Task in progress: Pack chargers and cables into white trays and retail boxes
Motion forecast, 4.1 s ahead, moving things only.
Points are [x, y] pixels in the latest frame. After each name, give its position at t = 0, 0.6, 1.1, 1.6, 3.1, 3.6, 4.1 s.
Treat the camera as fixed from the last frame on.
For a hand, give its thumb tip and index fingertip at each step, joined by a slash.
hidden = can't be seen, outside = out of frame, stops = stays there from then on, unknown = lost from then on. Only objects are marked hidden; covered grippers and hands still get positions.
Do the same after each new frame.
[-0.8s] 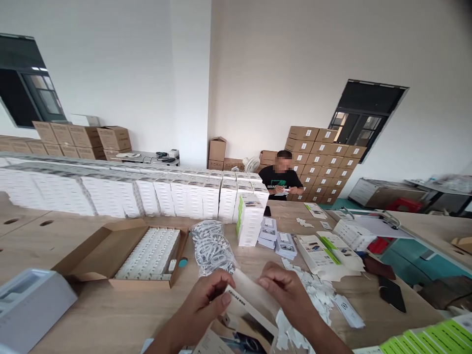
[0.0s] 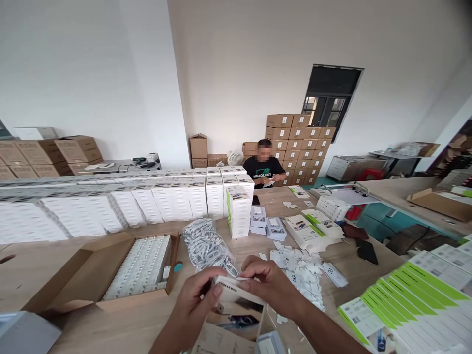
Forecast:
white and green retail box: [232, 320] [229, 323] [235, 340] [228, 328] [209, 322] [220, 331] [212, 332]
small white instruction leaflet: [334, 274] [334, 274] [334, 274] [334, 274] [309, 264] [260, 278] hidden
left hand: [217, 286]/[224, 275] [214, 289]/[220, 281] [222, 321]/[234, 307] [210, 281]/[213, 277] [194, 340]/[198, 338] [200, 336]/[208, 337] [183, 341]/[191, 334]
right hand: [243, 283]/[239, 282] [255, 293]/[243, 289] [249, 299]/[245, 308] [250, 284]/[244, 273] [299, 273]/[296, 273] [263, 292]/[262, 292] [255, 305]/[240, 282]

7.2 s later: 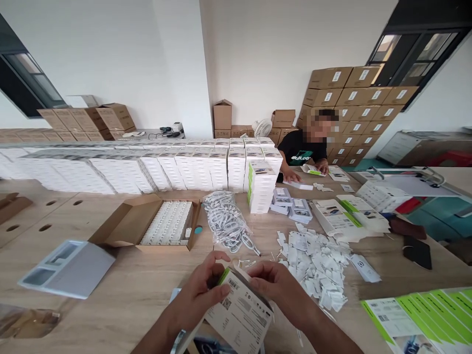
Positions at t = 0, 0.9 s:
left hand: [229, 287]/[232, 265] [226, 269]/[229, 261]
right hand: [252, 283]/[250, 280] [256, 285]/[244, 269]

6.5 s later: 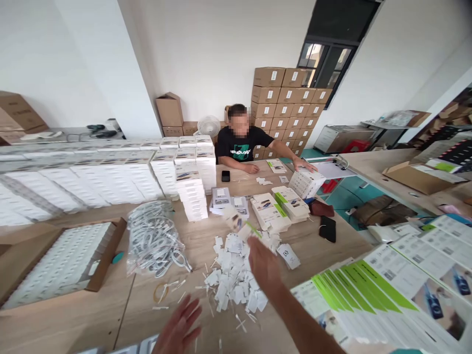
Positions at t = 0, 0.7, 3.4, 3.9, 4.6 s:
white and green retail box: [240, 225] outside [112, 346] outside outside
small white plastic hang tab: hidden hidden hidden [162, 291] [136, 313]
left hand: [179, 302]/[190, 289] outside/[163, 331] [82, 332]/[85, 330] [145, 299]/[144, 312] [125, 315]/[121, 345]
right hand: [251, 253]/[246, 242] [181, 318]/[174, 305] unknown

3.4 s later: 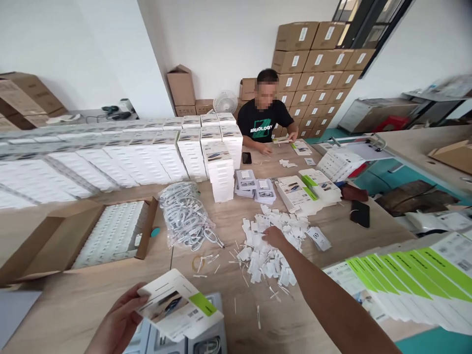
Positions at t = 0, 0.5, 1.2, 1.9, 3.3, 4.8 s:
white and green retail box: [177, 306] outside outside outside outside outside
small white plastic hang tab: hidden [220, 265] [211, 285] [212, 291] [208, 282] [207, 282]
left hand: [151, 294]/[152, 291] [207, 272]/[207, 283] [204, 286]/[203, 311] [208, 290]/[184, 316] [205, 285]/[185, 314] [201, 285]/[186, 312]

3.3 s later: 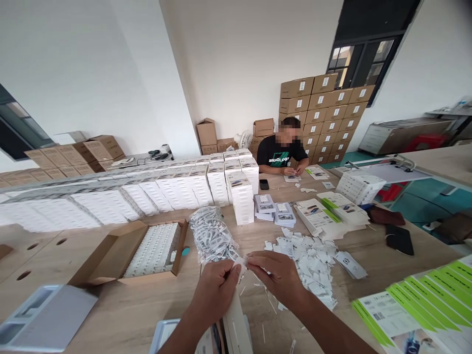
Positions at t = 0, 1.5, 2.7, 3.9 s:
white and green retail box: [227, 329] [225, 332] [214, 340] [227, 309]
small white plastic hang tab: [240, 264] [239, 268] [245, 260] [228, 269]
left hand: [239, 266]/[226, 284] [235, 270]/[225, 288] [211, 265]/[223, 279] [218, 272]/[226, 265]
right hand: [253, 266]/[246, 262] [249, 263]/[246, 265] [246, 267]/[247, 264] [245, 273]/[232, 268]

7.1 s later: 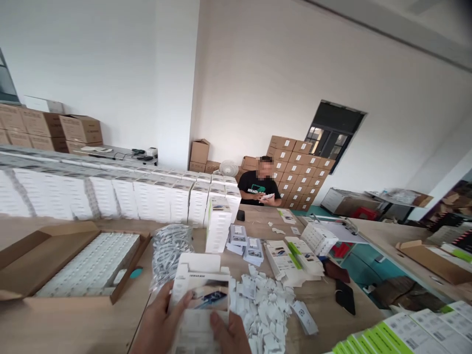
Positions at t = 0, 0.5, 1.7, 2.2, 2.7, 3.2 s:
white and green retail box: [201, 305] [208, 312] [200, 334] [197, 343] [197, 351] [198, 347]
left hand: [192, 291]/[190, 282] [195, 289]/[188, 262] [196, 297]/[204, 289] [198, 305]/[206, 295] [199, 308]/[207, 297] [199, 308]/[204, 273]
right hand: [220, 309]/[213, 311] [226, 294]/[217, 281] [228, 288]/[225, 290] [227, 292]/[225, 295] [231, 289]/[233, 304] [221, 301]/[227, 315]

